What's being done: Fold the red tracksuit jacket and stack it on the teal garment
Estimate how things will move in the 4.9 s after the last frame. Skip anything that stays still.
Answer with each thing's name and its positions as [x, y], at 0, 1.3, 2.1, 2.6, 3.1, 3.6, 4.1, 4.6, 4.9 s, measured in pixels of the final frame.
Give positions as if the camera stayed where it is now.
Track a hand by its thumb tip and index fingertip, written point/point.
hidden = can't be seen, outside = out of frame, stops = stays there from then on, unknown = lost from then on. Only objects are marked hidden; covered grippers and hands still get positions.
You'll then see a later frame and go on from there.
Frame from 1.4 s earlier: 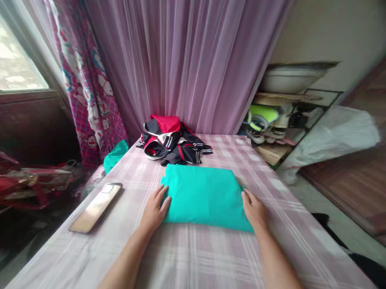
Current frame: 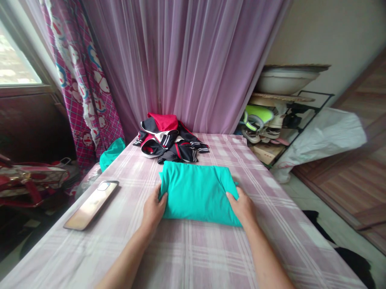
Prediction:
folded teal garment: [199, 193] [231, 148] stops
left hand: [165, 193]/[162, 183] [182, 196]/[185, 187] [166, 189]/[167, 185] [167, 191]/[171, 187] [138, 210]/[140, 202] [144, 214]/[139, 201] stops
right hand: [229, 192]/[231, 191] [233, 169]/[234, 163] [207, 162]/[207, 157] [201, 200]/[201, 191] [222, 212]/[221, 201] [224, 211]/[221, 203] stops

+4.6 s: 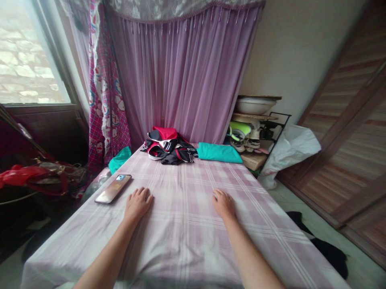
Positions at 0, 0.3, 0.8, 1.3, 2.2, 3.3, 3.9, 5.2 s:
left hand: [151, 195]/[148, 190] [151, 196]/[148, 190] [151, 196]/[149, 190] [151, 196]/[149, 190] [164, 185]/[162, 180] stops
right hand: [214, 195]/[211, 192] [214, 195]/[211, 192] [216, 197]/[213, 196] [219, 196]/[214, 196] [199, 174]/[198, 173] [219, 171]/[217, 169] [221, 170]/[218, 170] [224, 171]/[222, 170]

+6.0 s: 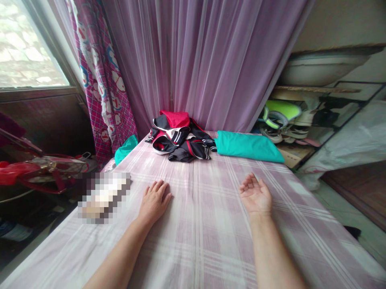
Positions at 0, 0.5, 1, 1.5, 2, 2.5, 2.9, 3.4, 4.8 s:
red tracksuit jacket: [175, 123] [175, 123] [175, 123] [177, 121] [180, 122] [178, 124] [181, 122] [191, 150] [195, 154]
left hand: [169, 194]/[167, 184] [168, 194]/[167, 184] [171, 154]/[169, 153] [177, 139]/[173, 140] [184, 167]/[184, 168] [174, 146]/[174, 138] [177, 133]/[175, 135] [196, 197]/[204, 196] [168, 179]/[171, 176]
right hand: [258, 178]/[252, 175] [261, 179]/[256, 176] [253, 176]/[249, 174] [250, 176]/[246, 173] [249, 175]/[245, 174] [248, 176]/[245, 174] [248, 176]/[244, 173] [244, 175]/[240, 172] [249, 141]/[244, 150]

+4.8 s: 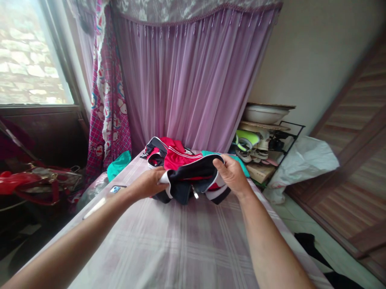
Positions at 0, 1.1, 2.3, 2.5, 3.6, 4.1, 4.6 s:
red tracksuit jacket: [184, 167] [184, 183] [171, 170] [180, 179] [202, 177] [200, 188] [200, 204]
left hand: [165, 185]/[167, 183] [147, 204]/[149, 203] [166, 98]/[162, 99] [203, 125]/[202, 123] [173, 146]/[175, 141] [169, 188]/[166, 180] [164, 197]/[156, 206]
right hand: [210, 160]/[211, 165] [232, 183]/[232, 185] [224, 142]/[218, 143] [239, 172]/[239, 172] unknown

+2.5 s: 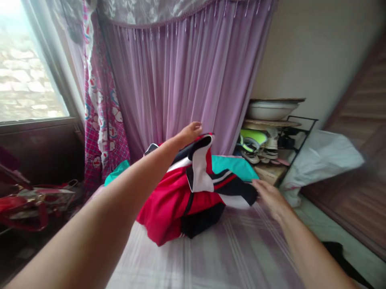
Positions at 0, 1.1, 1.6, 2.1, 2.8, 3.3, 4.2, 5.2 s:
red tracksuit jacket: [181, 193] [206, 188] [204, 200] [205, 225] [199, 243] [207, 231] [200, 218] [199, 182]
left hand: [203, 129]/[202, 126] [171, 154]/[172, 148] [169, 202]/[166, 193] [162, 219]/[153, 229] unknown

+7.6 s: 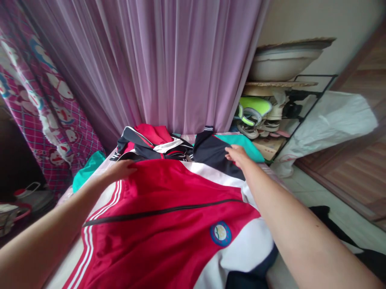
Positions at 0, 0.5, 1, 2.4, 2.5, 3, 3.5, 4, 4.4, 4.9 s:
red tracksuit jacket: [175, 217] [178, 202] [174, 200] [175, 203] [174, 204] [178, 201] [183, 217] [183, 221] [186, 225] [196, 221]
left hand: [135, 168]/[132, 168] [136, 180]/[137, 170] [128, 280]/[136, 247] outside/[143, 263] outside/[140, 265] outside/[134, 276] outside [101, 243]/[104, 228] [113, 230]/[115, 221] [132, 218]/[130, 221]
right hand: [223, 146]/[226, 144] [234, 155]/[234, 148] [253, 196]/[255, 201] [275, 184]/[275, 169] [274, 189]/[275, 175] [290, 221]/[279, 220] [295, 243]/[303, 265] [268, 194]/[275, 191] [286, 204]/[288, 207] [297, 200]/[299, 204]

